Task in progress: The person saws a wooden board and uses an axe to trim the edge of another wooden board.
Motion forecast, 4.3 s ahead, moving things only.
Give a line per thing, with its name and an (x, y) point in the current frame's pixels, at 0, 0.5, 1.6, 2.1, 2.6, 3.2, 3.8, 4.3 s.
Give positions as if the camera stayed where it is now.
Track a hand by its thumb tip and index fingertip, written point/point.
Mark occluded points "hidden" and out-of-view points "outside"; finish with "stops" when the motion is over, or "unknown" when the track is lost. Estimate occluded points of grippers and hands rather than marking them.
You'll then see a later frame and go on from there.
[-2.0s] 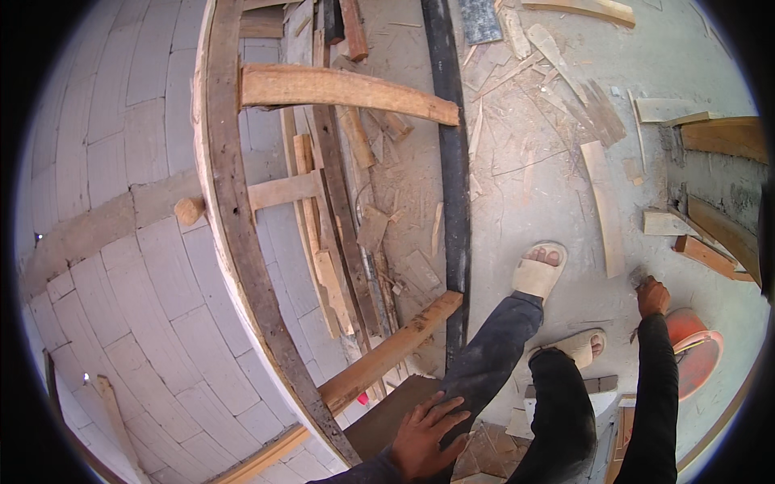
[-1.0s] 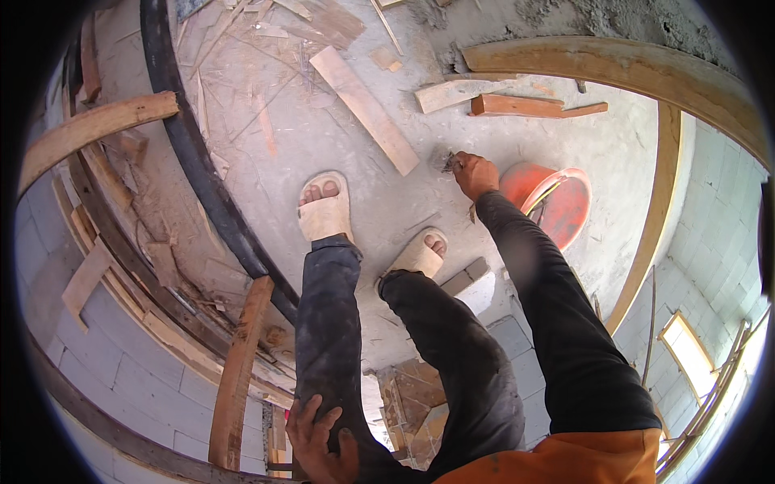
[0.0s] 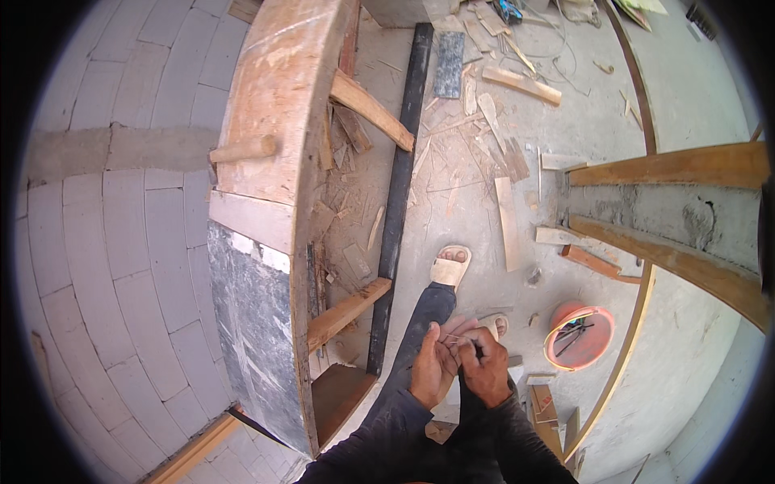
axe with wooden handle: (242, 150) (242, 150) (319, 17) outside outside outside stops
small bunch of nails: (459, 344) (306, 292) hidden hidden hidden hidden hidden hidden
left hand: (432, 322)/(459, 317) (279, 270)/(301, 289) (317, 44)/(364, 52) outside outside outside outside outside
right hand: (466, 338)/(466, 336) (265, 202)/(261, 170) (345, 44)/(355, 54) outside outside outside outside outside

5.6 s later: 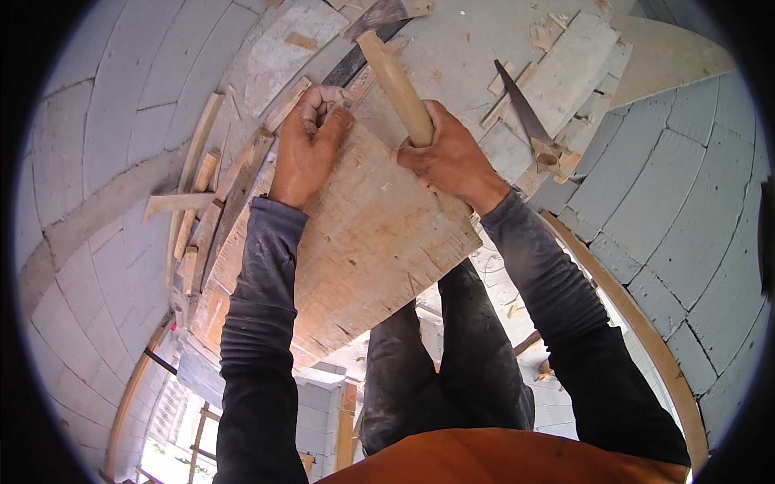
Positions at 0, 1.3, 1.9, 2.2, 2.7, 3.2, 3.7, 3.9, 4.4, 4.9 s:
axe with wooden handle: (394, 82) (387, 84) (448, 152) (442, 153) (421, 127) (381, 94) (387, 96) (383, 95) (381, 96) (464, 194)
small bunch of nails: (322, 114) (339, 154) (354, 148) (352, 151) (345, 154) hidden hidden hidden hidden hidden
left hand: (346, 106)/(350, 103) (359, 142)/(355, 129) (366, 142)/(360, 129) (368, 143)/(358, 131) (359, 143)/(353, 130) (341, 106)/(340, 107) (366, 123)/(351, 123) (362, 122)/(354, 130) (367, 119)/(353, 137) (366, 118)/(349, 136)
right hand: (398, 155)/(409, 119) (399, 152)/(411, 115) (495, 212)/(489, 159) (491, 211)/(481, 156) (460, 196)/(465, 155) (406, 169)/(422, 133) (404, 169)/(415, 138) (405, 171)/(413, 140) (404, 170)/(412, 140) (492, 232)/(490, 228)

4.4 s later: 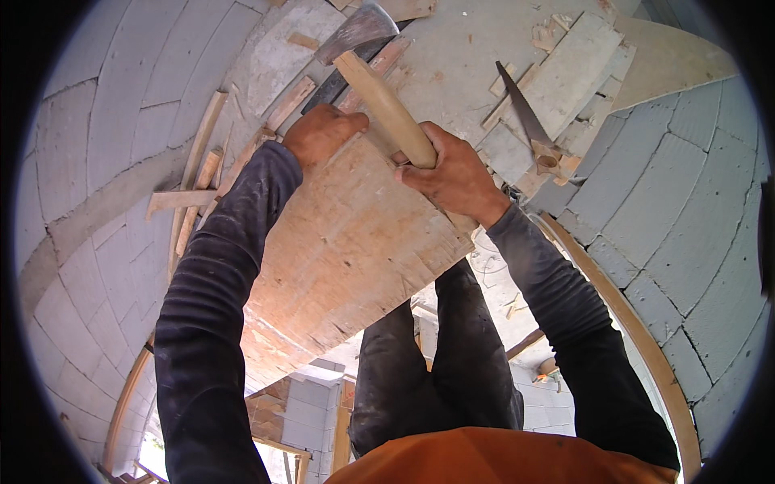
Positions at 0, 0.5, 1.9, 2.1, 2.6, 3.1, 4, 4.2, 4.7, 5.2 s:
axe with wooden handle: (378, 99) (459, 197) (447, 161) (442, 151) (429, 138) (454, 142) (439, 141) (450, 132) (449, 128) (465, 202)
left hand: (364, 121)/(351, 139) (364, 121)/(347, 138) (373, 114)/(365, 124) (366, 110)/(358, 122) (365, 110)/(365, 121) (369, 115)/(366, 126) (381, 110)/(367, 121) (373, 109)/(356, 123) (375, 114)/(352, 128) (448, 245)/(458, 228)
right hand: (399, 172)/(408, 143) (485, 236)/(485, 231) (472, 202)/(483, 207) (471, 202)/(491, 189) (461, 190)/(483, 161) (463, 191)/(482, 156) (469, 180)/(484, 154) (464, 182)/(483, 150) (464, 181)/(485, 171) (443, 281)/(446, 266)

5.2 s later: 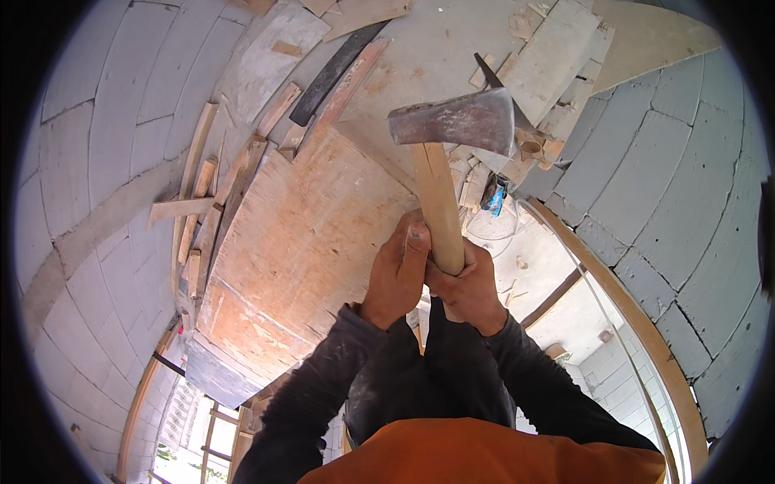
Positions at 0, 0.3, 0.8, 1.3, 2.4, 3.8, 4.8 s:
axe with wooden handle: (436, 188) (449, 214) (484, 230) (469, 187) (440, 178) (445, 179) (450, 189)
small bunch of nails: hidden hidden hidden hidden (358, 184) (364, 178) (376, 167)
left hand: (417, 226)/(431, 212) (441, 249)/(455, 232) (495, 285)/(484, 249) (410, 240)/(416, 229) (366, 172)/(369, 165) stops
right hand: (420, 261)/(423, 249) (446, 277)/(451, 260) (482, 287)/(485, 279) (449, 258)/(452, 248) (455, 237)/(467, 201) (464, 220)/(478, 200) (469, 225)/(482, 206)

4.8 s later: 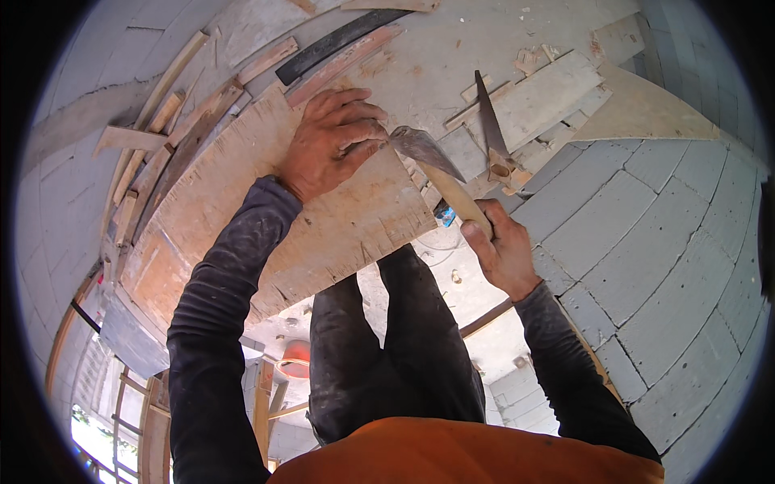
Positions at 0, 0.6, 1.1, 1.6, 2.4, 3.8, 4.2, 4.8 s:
axe with wooden handle: (448, 186) (449, 175) (446, 176) (439, 173) (438, 171) (426, 277) (455, 286) (301, 377)
hand saw with wooden handle: (493, 131) (493, 131) (493, 131) (493, 131) (493, 131) (492, 137) (495, 132) (531, 139)
left hand: (369, 147)/(376, 136) (375, 141)/(382, 129) (372, 135)/(380, 122) (368, 101)/(375, 92) (366, 104)/(374, 92) (431, 313)/(421, 301) (451, 313)/(442, 299) (334, 379)/(312, 361)
right hand: (462, 226)/(472, 211) (463, 217)/(475, 203) (462, 214)/(475, 200) (456, 208)/(475, 195) (451, 201)/(475, 200) (478, 187)/(484, 177) (497, 183)/(504, 161) (556, 150)/(562, 140)

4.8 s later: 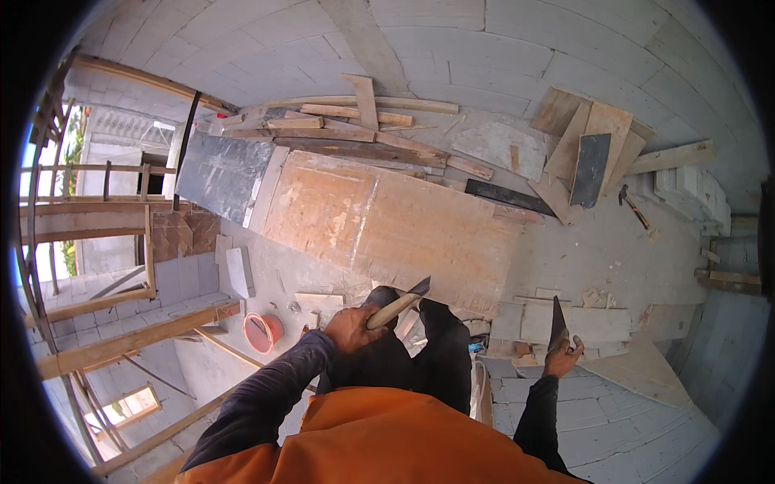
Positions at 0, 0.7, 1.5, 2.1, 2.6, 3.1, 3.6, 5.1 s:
axe with wooden handle: (394, 309) (266, 319) (194, 247) (217, 175) (206, 176) (204, 185) stops
hand saw with wooden handle: (558, 328) (415, 141) (235, 169) (253, 179) (238, 192) (222, 148) (199, 150) (201, 145)
left hand: (386, 334)/(377, 318) (277, 324)/(280, 328) (203, 257)/(202, 254) (219, 197)/(220, 181) (207, 191)/(211, 180) (198, 158)/(201, 155) (198, 156)/(204, 159) (192, 165)/(196, 162)
right hand: (567, 338)/(573, 338) (386, 180)/(404, 159) (219, 203)/(220, 190) (220, 228)/(228, 197) (207, 231)/(212, 202) (182, 170)/(195, 162) (180, 151)/(186, 143) (175, 145)/(182, 140)

